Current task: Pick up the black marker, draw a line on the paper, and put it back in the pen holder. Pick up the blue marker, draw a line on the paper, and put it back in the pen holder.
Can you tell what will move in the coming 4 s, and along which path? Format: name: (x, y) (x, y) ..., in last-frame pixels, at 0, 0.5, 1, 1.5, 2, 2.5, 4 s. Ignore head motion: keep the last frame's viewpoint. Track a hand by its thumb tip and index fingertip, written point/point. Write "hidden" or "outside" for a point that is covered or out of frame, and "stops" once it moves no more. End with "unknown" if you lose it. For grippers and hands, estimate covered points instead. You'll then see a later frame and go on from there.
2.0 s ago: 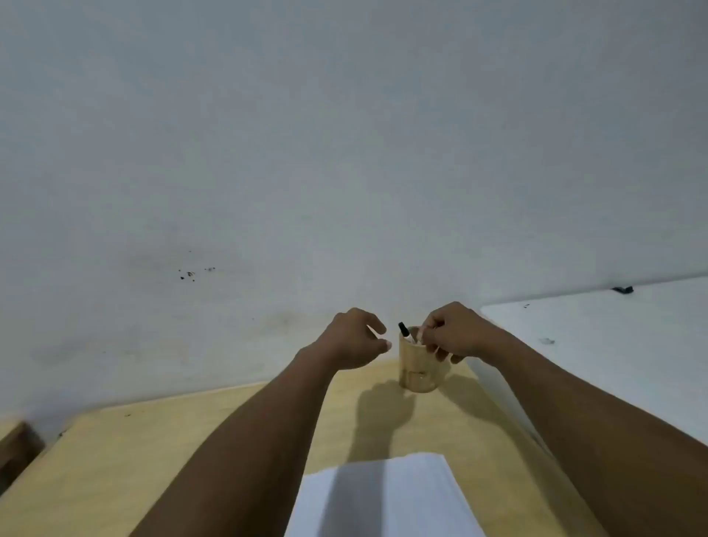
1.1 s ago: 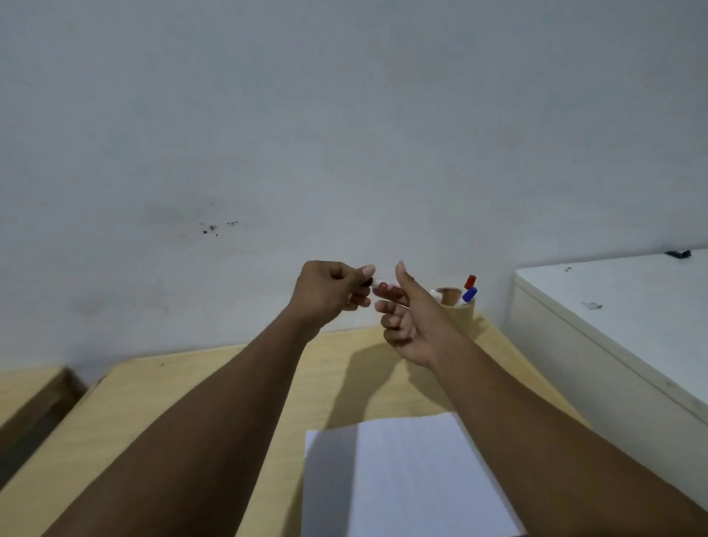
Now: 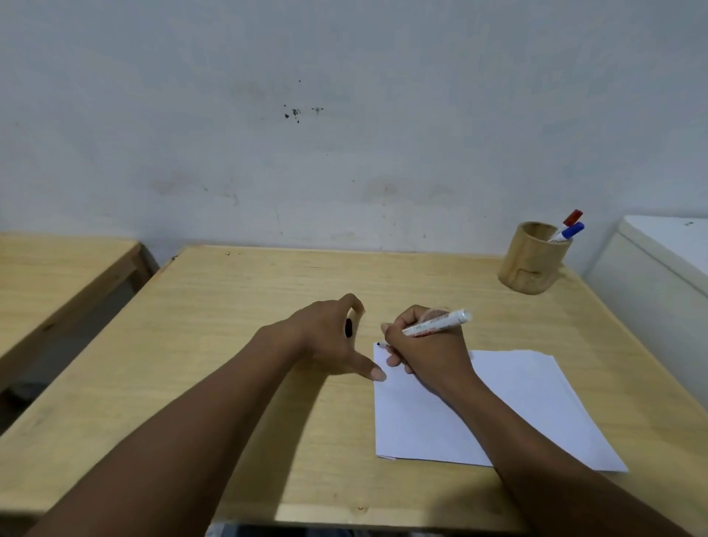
black marker: (427, 327) (423, 328) (498, 243) (534, 203) (522, 200) hidden (535, 232)
blue marker: (563, 236) (563, 236) (563, 236) (563, 236) (563, 236) (563, 236) (487, 250)
left hand: (384, 377)/(363, 313) (385, 377)/(363, 310) (378, 250)/(381, 259) (479, 199)/(484, 206) (498, 173)/(492, 182) (574, 224)/(568, 206) (346, 286)/(335, 294)
right hand: (384, 325)/(394, 334) (383, 337)/(394, 343) (473, 232)/(459, 235) (514, 193)/(508, 201) (584, 192)/(580, 222) (616, 208)/(608, 226) (462, 246)/(464, 252)

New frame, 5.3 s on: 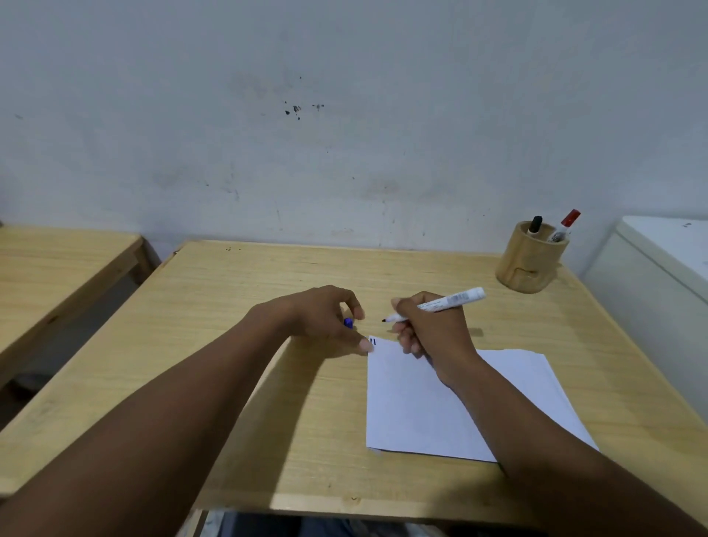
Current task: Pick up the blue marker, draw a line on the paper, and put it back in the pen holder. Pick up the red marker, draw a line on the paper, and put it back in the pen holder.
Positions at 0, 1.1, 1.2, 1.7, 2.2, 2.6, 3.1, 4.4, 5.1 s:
blue marker: (435, 306) (555, 182) (535, 178) hidden hidden hidden (530, 216) stops
red marker: (562, 228) (562, 228) (562, 228) (562, 228) (573, 218) (534, 174) (458, 231) (418, 320) (525, 213)
left hand: (371, 348)/(359, 323) (506, 177)/(504, 188) (506, 168)/(500, 176) (551, 204)/(533, 202) (591, 196)/(580, 198) (528, 146)/(527, 146) (357, 227)/(365, 238) (374, 366)/(365, 314) (409, 218)/(412, 222)
right hand: (394, 301)/(399, 313) (541, 163)/(521, 195) (574, 162)/(556, 205) (612, 200)/(602, 218) (598, 224)/(582, 233) (544, 163)/(511, 179) (441, 218)/(434, 227) (376, 332)/(390, 339) (498, 207)/(490, 213)

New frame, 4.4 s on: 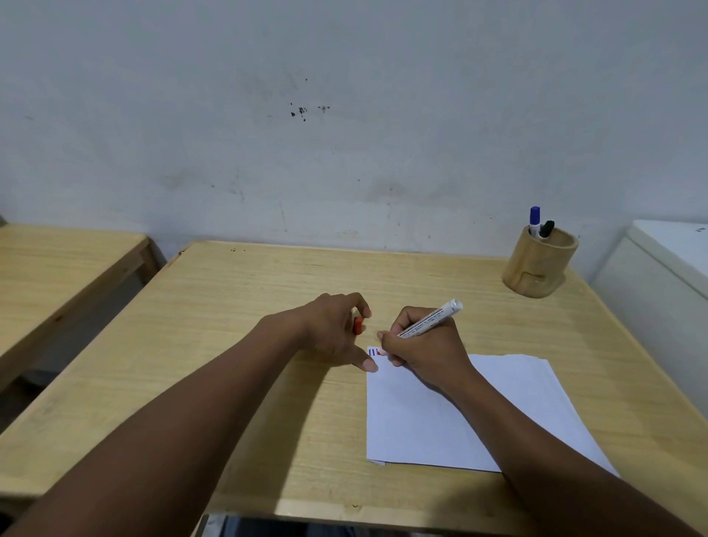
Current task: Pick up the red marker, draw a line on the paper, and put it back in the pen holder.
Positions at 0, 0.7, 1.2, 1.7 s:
red marker: (423, 324) (537, 215) (579, 183) (580, 184)
left hand: (377, 370)/(369, 317) (414, 220)/(417, 225) (504, 182)/(510, 190) (521, 181)/(515, 193)
right hand: (379, 336)/(393, 343) (505, 211)/(497, 216) (552, 175)/(545, 185) (550, 170)/(544, 184)

